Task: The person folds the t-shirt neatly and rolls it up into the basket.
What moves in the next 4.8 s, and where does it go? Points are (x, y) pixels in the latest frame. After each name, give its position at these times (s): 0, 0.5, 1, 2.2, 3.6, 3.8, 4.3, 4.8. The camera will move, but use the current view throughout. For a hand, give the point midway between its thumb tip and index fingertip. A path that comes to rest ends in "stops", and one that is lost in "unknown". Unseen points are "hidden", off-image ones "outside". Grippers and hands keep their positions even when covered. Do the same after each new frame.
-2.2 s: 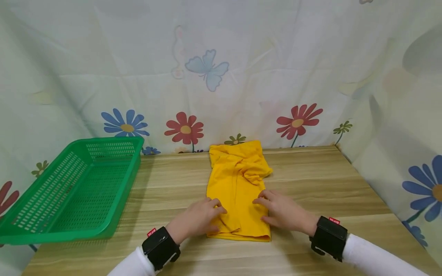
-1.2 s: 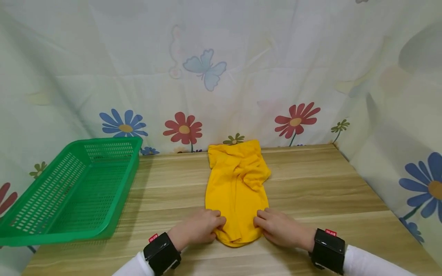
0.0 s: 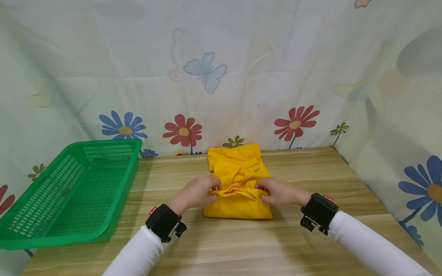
left hand: (223, 193) (221, 183) (228, 202) (226, 216) (226, 219) (225, 219) (224, 217) (223, 214)
right hand: (261, 192) (262, 184) (255, 200) (261, 219) (260, 217) (260, 219) (258, 216) (255, 212)

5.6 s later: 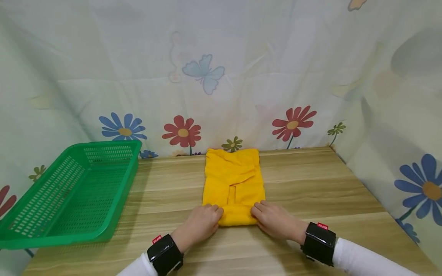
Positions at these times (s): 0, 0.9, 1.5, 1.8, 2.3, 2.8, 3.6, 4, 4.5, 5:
left hand: (222, 217) (222, 208) (222, 220) (223, 221) (223, 212) (223, 207) (223, 207) (222, 207) (222, 201) (223, 205)
right hand: (256, 217) (253, 204) (257, 217) (257, 219) (257, 210) (256, 203) (257, 207) (256, 205) (256, 199) (255, 203)

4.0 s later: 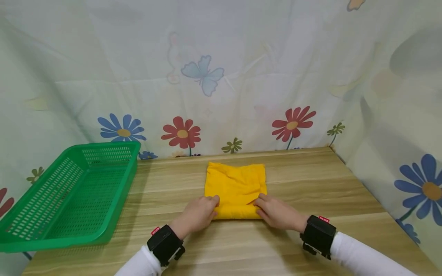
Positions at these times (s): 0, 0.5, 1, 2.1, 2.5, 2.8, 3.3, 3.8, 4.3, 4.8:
left hand: (222, 208) (222, 202) (223, 206) (220, 199) (221, 198) (220, 199) (222, 202) (222, 203) (220, 195) (220, 197)
right hand: (256, 206) (256, 199) (255, 204) (255, 198) (257, 199) (257, 201) (258, 202) (257, 199) (254, 192) (256, 192)

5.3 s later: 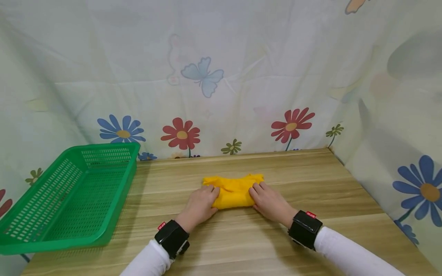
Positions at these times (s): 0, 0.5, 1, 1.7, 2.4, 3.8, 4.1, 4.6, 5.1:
left hand: (221, 200) (221, 198) (220, 192) (223, 196) (221, 190) (223, 186) stops
right hand: (254, 198) (254, 196) (252, 190) (253, 196) (250, 189) (247, 188) (246, 185) stops

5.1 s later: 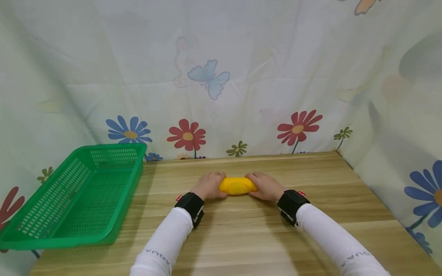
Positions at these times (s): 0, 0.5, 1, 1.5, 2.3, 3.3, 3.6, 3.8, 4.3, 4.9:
yellow t-shirt: (237, 186) (237, 187) (236, 185) (233, 183) (214, 178) (156, 161) (132, 159) (121, 162) (102, 167) (105, 172)
left hand: (230, 186) (230, 187) (228, 184) (225, 182) (204, 180) (151, 167) (129, 168) (117, 172) (99, 178) (104, 183)
right hand: (249, 185) (250, 185) (247, 181) (246, 180) (236, 182) (232, 196) (229, 199) (225, 201) (211, 205) (202, 207)

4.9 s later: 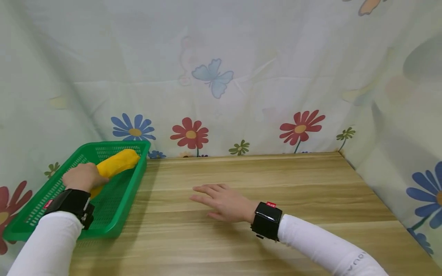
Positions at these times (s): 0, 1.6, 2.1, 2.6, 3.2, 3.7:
yellow t-shirt: (110, 168) hidden hidden hidden (123, 188) (123, 188)
right hand: (204, 204) (193, 213) (194, 214) (197, 211) (201, 207) (209, 200)

